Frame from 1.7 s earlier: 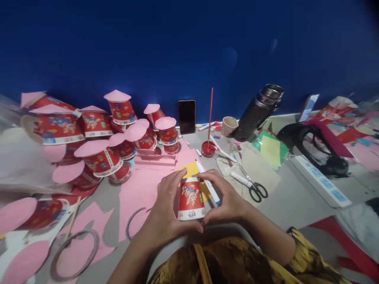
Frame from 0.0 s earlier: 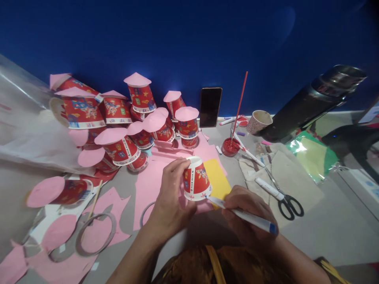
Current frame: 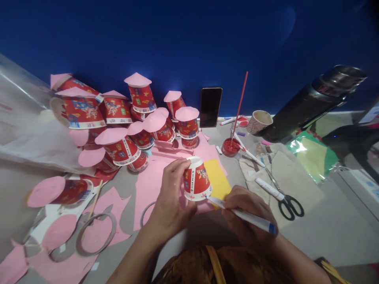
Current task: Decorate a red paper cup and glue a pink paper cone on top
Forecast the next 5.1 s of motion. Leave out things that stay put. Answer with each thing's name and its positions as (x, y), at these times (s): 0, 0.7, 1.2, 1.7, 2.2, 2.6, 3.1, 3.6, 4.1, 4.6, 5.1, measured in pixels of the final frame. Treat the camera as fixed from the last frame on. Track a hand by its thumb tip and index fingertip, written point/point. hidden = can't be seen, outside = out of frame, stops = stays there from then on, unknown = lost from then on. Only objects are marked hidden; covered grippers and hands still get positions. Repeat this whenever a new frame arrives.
red patterned paper cup: (197, 180) (197, 180) (199, 181) (200, 182) (202, 183) (202, 183) (204, 184) (203, 185) (204, 185) (204, 186) (202, 183)
white marker with blue end: (240, 213) (236, 212) (239, 211) (244, 209) (245, 209) (247, 211) (245, 210) (244, 217) (242, 215) (240, 217) (252, 215)
left hand: (187, 195)/(190, 162) (187, 195)/(195, 165) (187, 195)/(197, 166) (188, 197)/(198, 167) (191, 197)/(199, 167) (192, 197)/(199, 167) (193, 197)/(202, 169) (194, 199)/(202, 169) (195, 199)/(203, 171) (196, 199)/(205, 170) (192, 199)/(198, 167)
right hand: (227, 208)/(225, 212) (225, 208)/(223, 213) (226, 207)/(226, 213) (230, 204)/(229, 212) (231, 204)/(230, 212) (233, 205)/(232, 211) (232, 205)/(231, 214) (228, 211)/(229, 218) (229, 211)/(228, 218) (228, 212)/(227, 221) (237, 208)/(237, 217)

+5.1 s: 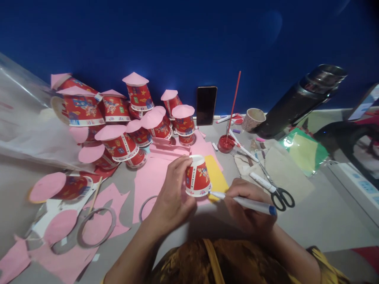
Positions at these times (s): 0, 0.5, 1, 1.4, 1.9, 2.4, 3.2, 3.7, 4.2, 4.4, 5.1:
white marker with blue end: (242, 202) (240, 204) (231, 210) (230, 208) (231, 208) (227, 208) (230, 206) (229, 207) (231, 207) stops
left hand: (188, 191)/(193, 160) (190, 191)/(195, 162) (195, 191)/(194, 161) (198, 188)/(195, 163) (200, 189)/(197, 163) (201, 190)/(200, 165) (205, 193)/(199, 165) (201, 193)/(202, 165) (201, 193)/(201, 165) (206, 195)/(200, 165) (204, 194)/(199, 165)
right hand: (229, 196)/(228, 204) (227, 198)/(226, 206) (220, 205)/(219, 210) (218, 203)/(217, 209) (219, 203)/(218, 209) (214, 205)/(215, 211) (220, 201)/(218, 209) stops

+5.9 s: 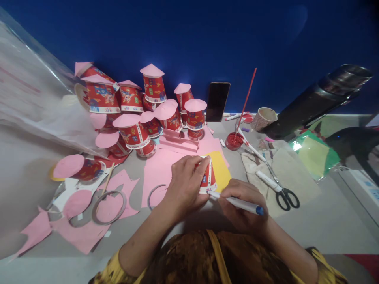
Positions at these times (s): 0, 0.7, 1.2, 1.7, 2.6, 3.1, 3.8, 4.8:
red patterned paper cup: (206, 175) (208, 180) (211, 185) (193, 173) (196, 174) (197, 176) stops
white marker with blue end: (235, 202) (235, 172) (233, 174) (239, 199) (236, 199) (233, 202) (233, 203) (235, 193)
left hand: (201, 188)/(208, 159) (213, 196)/(211, 156) (203, 211)/(197, 165) (189, 187)/(181, 156) (192, 188)/(187, 158) (198, 191)/(190, 160) (197, 191)/(191, 161) (199, 190)/(195, 162)
right hand: (222, 198)/(222, 205) (214, 205)/(223, 161) (222, 218)/(222, 164) (228, 198)/(221, 194) (225, 197)/(222, 197) (222, 198)/(219, 200) (222, 198)/(220, 203) (225, 192)/(223, 195)

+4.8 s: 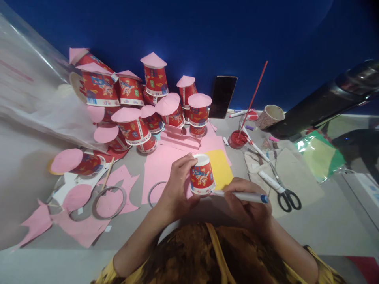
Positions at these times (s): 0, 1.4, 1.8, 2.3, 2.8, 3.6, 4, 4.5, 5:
white marker with blue end: (239, 196) (237, 203) (242, 201) (244, 201) (245, 203) (239, 206) (246, 205) (247, 209) (237, 211)
left hand: (200, 189)/(197, 161) (196, 194)/(199, 163) (194, 194)/(199, 162) (193, 193)/(199, 162) (196, 192)/(199, 162) (195, 196)/(200, 163) (195, 194)/(198, 162) (200, 193)/(196, 160) (196, 191)/(195, 160)
right hand: (228, 193)/(226, 197) (226, 198)/(223, 200) (230, 196)/(227, 201) (231, 196)/(229, 202) (231, 198)/(230, 204) (226, 202)/(224, 206) (234, 200)/(232, 206) (232, 204)/(233, 209) (226, 206)/(223, 208)

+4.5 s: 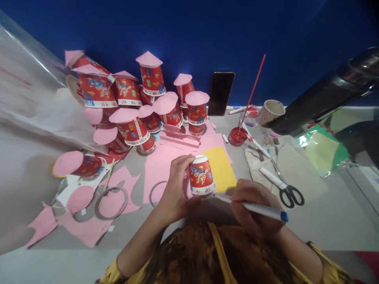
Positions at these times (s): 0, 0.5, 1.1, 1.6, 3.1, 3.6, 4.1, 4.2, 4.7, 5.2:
white marker with blue end: (248, 206) (238, 208) (235, 206) (234, 208) (232, 208) (236, 203) (233, 199) (231, 199) (237, 198) (239, 200)
left hand: (201, 191)/(195, 158) (197, 189)/(195, 158) (199, 191)/(197, 159) (199, 192)/(198, 160) (200, 192)/(200, 162) stops
right hand: (233, 201)/(233, 206) (226, 204)/(223, 205) (224, 201)/(219, 204) (223, 205)/(220, 208) (220, 205)/(217, 207) (224, 201)/(223, 204) (222, 198)/(221, 201) (221, 198)/(221, 203) (226, 197)/(224, 201) (227, 198)/(225, 201)

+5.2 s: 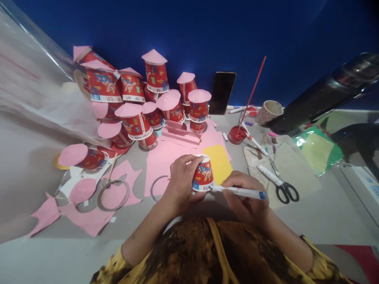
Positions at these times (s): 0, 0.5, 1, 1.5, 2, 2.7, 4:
red patterned paper cup: (203, 174) (202, 172) (212, 178) (227, 197) (229, 202) (211, 167) (203, 151)
white marker with blue end: (237, 192) (248, 188) (246, 172) (258, 188) (260, 194) (236, 163) (245, 168)
left hand: (202, 187)/(203, 158) (206, 185)/(201, 156) (212, 202)/(201, 156) (219, 231)/(206, 168) (209, 211)/(227, 177) (215, 201)/(201, 145) (208, 167)/(195, 137)
right hand: (225, 190)/(224, 193) (234, 184)/(227, 183) (225, 204)/(234, 157) (228, 222)/(245, 178) (230, 235)/(250, 186) (214, 200)/(224, 149) (234, 164)/(226, 156)

